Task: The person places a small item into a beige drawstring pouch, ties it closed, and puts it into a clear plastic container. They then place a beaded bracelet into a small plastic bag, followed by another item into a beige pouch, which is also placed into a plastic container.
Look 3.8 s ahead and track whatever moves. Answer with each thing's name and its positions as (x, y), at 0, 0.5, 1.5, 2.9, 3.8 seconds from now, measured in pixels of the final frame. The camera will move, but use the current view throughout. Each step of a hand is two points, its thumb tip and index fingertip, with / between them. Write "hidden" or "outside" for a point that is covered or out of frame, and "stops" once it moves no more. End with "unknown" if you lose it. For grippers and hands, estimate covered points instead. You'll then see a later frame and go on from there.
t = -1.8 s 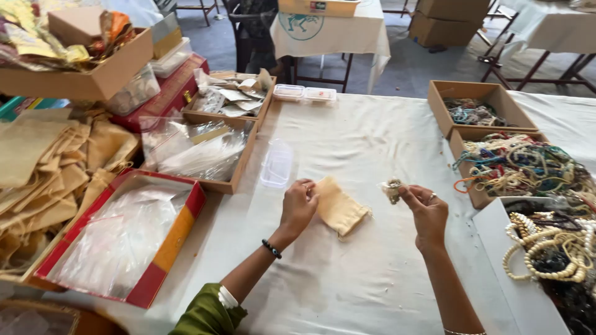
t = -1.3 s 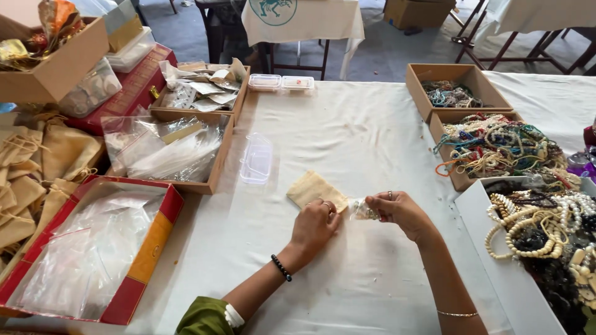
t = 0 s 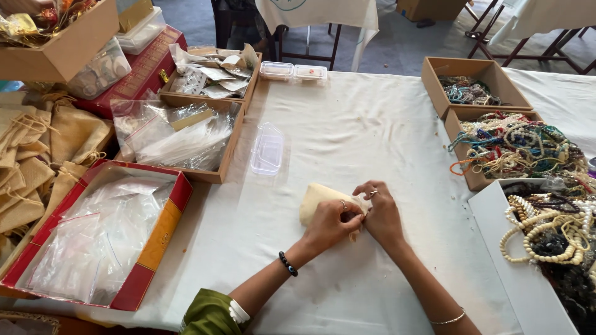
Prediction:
beige drawstring pouch: (321, 202) (378, 208) (361, 221) (351, 214) (351, 205)
left hand: (361, 216)/(361, 214) (367, 232)/(357, 209) (348, 198)/(351, 195) (324, 233)/(332, 232) (349, 244)/(349, 237)
right hand: (363, 205)/(360, 189) (390, 192)/(380, 188) (373, 198)/(371, 200) (363, 239)/(356, 232) (360, 238)/(357, 233)

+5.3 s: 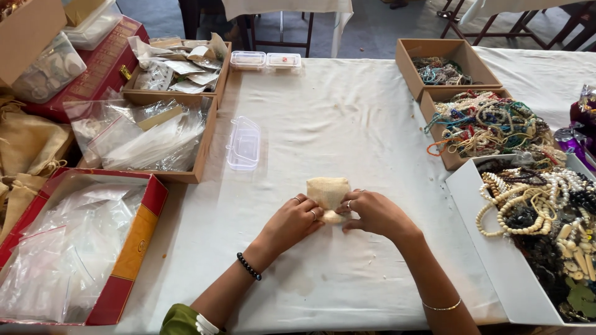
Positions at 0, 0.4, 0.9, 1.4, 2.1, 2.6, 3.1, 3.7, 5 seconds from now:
beige drawstring pouch: (328, 197) (329, 204) (326, 205) (331, 205) (336, 184) (338, 183) (348, 173) (359, 170) (338, 203)
clear plastic container with hinged lid: (244, 144) (244, 144) (244, 144) (244, 144) (244, 144) (250, 141) (284, 153) (337, 208) (342, 218)
left hand: (322, 226)/(320, 214) (315, 210)/(319, 202) (314, 205)/(314, 202) (321, 213)/(323, 198) (265, 176)/(247, 148) (275, 171)/(262, 148) (283, 172)/(271, 153) (314, 214)/(319, 215) (325, 219)/(331, 207)
right hand: (344, 227)/(339, 211) (342, 209)/(340, 200) (341, 229)/(334, 213) (343, 207)/(337, 199) (346, 187)/(349, 176) (346, 187)/(350, 176) (357, 178)/(359, 168) (378, 164)/(370, 166) (339, 192)/(349, 194)

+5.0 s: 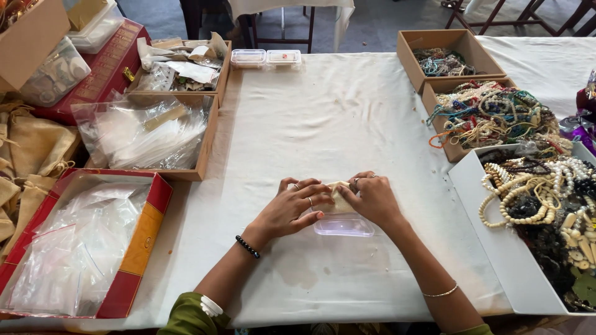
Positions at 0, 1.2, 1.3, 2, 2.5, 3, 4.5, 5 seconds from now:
clear plastic container with hinged lid: (342, 213) (340, 214) (339, 215) (338, 218) (336, 217) (336, 218) (334, 198) (332, 197)
left hand: (324, 214)/(331, 202) (321, 207)/(331, 197) (321, 207)/(331, 196) (320, 203)/(331, 195) (323, 214)/(325, 205) (318, 212)/(332, 213) (314, 194)/(308, 177) (304, 182)/(304, 175)
right hand: (339, 188)/(350, 189) (345, 186)/(354, 183) (347, 185)/(353, 183) (349, 192)/(353, 192) (343, 205)/(348, 194) (344, 213)/(348, 196) (353, 192)/(350, 181) (357, 187)/(354, 178)

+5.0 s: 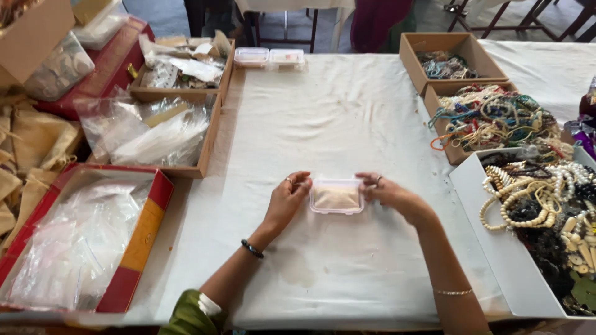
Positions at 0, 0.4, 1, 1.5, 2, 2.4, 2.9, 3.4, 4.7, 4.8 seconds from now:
beige drawstring pouch: (335, 198) (338, 199) (340, 199) (341, 199) (340, 200) (342, 201) (342, 198) (334, 179) (314, 104) (312, 100)
clear plastic container with hinged lid: (336, 196) (338, 197) (341, 198) (341, 197) (340, 199) (342, 199) (342, 197) (334, 177) (315, 102) (313, 98)
left hand: (309, 181)/(308, 174) (315, 185)/(313, 176) (318, 187)/(315, 179) (316, 184)/(315, 181) (317, 184)/(315, 181) (318, 183)/(316, 184) (334, 222)/(320, 174) (350, 216)/(324, 166) (306, 117)/(299, 86) (303, 111)/(299, 81)
right hand: (361, 187)/(358, 178) (357, 188)/(360, 173) (358, 185)/(351, 182) (360, 180)/(358, 183) (361, 184)/(358, 181) (361, 183)/(360, 181) (372, 173)/(366, 191) (363, 190)/(358, 184) (331, 116)/(338, 108) (331, 111)/(339, 104)

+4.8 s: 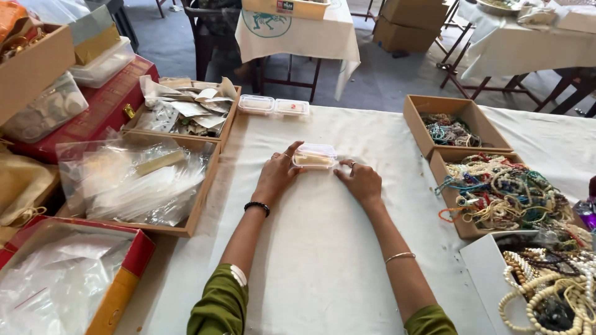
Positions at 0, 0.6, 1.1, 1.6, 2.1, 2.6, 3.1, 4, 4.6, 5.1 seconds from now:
beige drawstring pouch: (314, 159) (315, 154) (320, 157) (322, 154) (318, 148) (327, 150) stops
clear plastic container with hinged lid: (315, 157) (315, 153) (320, 155) (323, 156) (318, 146) (327, 149) stops
left hand: (304, 170)/(301, 140) (301, 166)/(283, 132) (300, 169)/(298, 136) (304, 164)/(304, 138) (299, 142)/(301, 138) (304, 125)/(319, 141) (312, 144)/(316, 134) (304, 120)/(314, 138) (314, 144)/(317, 130) (321, 137)/(318, 131)
right hand: (333, 172)/(341, 163) (338, 171)/(341, 143) (342, 171)/(344, 143) (342, 170)/(352, 137) (351, 152)/(343, 141) (380, 132)/(342, 137) (365, 133)/(339, 133) (386, 129)/(338, 133) (350, 147)/(337, 135) (359, 138)/(338, 135)

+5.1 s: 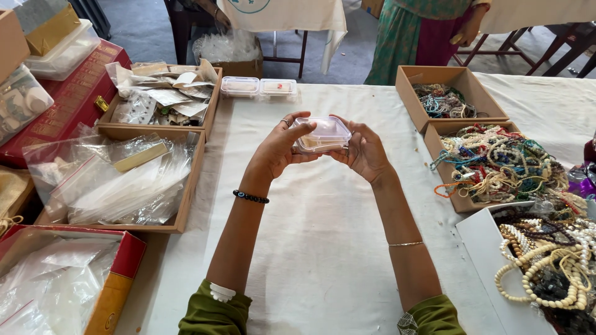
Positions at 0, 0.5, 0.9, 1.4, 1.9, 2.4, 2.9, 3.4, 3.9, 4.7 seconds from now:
beige drawstring pouch: (320, 137) (322, 134) (321, 140) (321, 145) (321, 145) (323, 145) (324, 146) (322, 147) (327, 138) (314, 85)
clear plastic container with hinged lid: (320, 135) (322, 133) (321, 141) (321, 146) (321, 146) (323, 145) (324, 146) (322, 147) (327, 138) (314, 85)
left hand: (312, 122)/(309, 115) (312, 127)/(307, 112) (312, 139)/(307, 123) (317, 147)/(309, 133) (316, 147)/(305, 133) (318, 162)/(313, 132) (317, 163)/(314, 132) (317, 165)/(317, 145) (308, 150)/(299, 126) (307, 151)/(298, 135)
right hand: (353, 120)/(331, 118) (346, 128)/(332, 116) (342, 136)/(331, 124) (345, 141)/(331, 133) (344, 144)/(334, 133) (345, 146)/(337, 131) (345, 145)/(336, 132) (346, 144)/(335, 135) (340, 141)/(345, 127) (312, 106)/(319, 85)

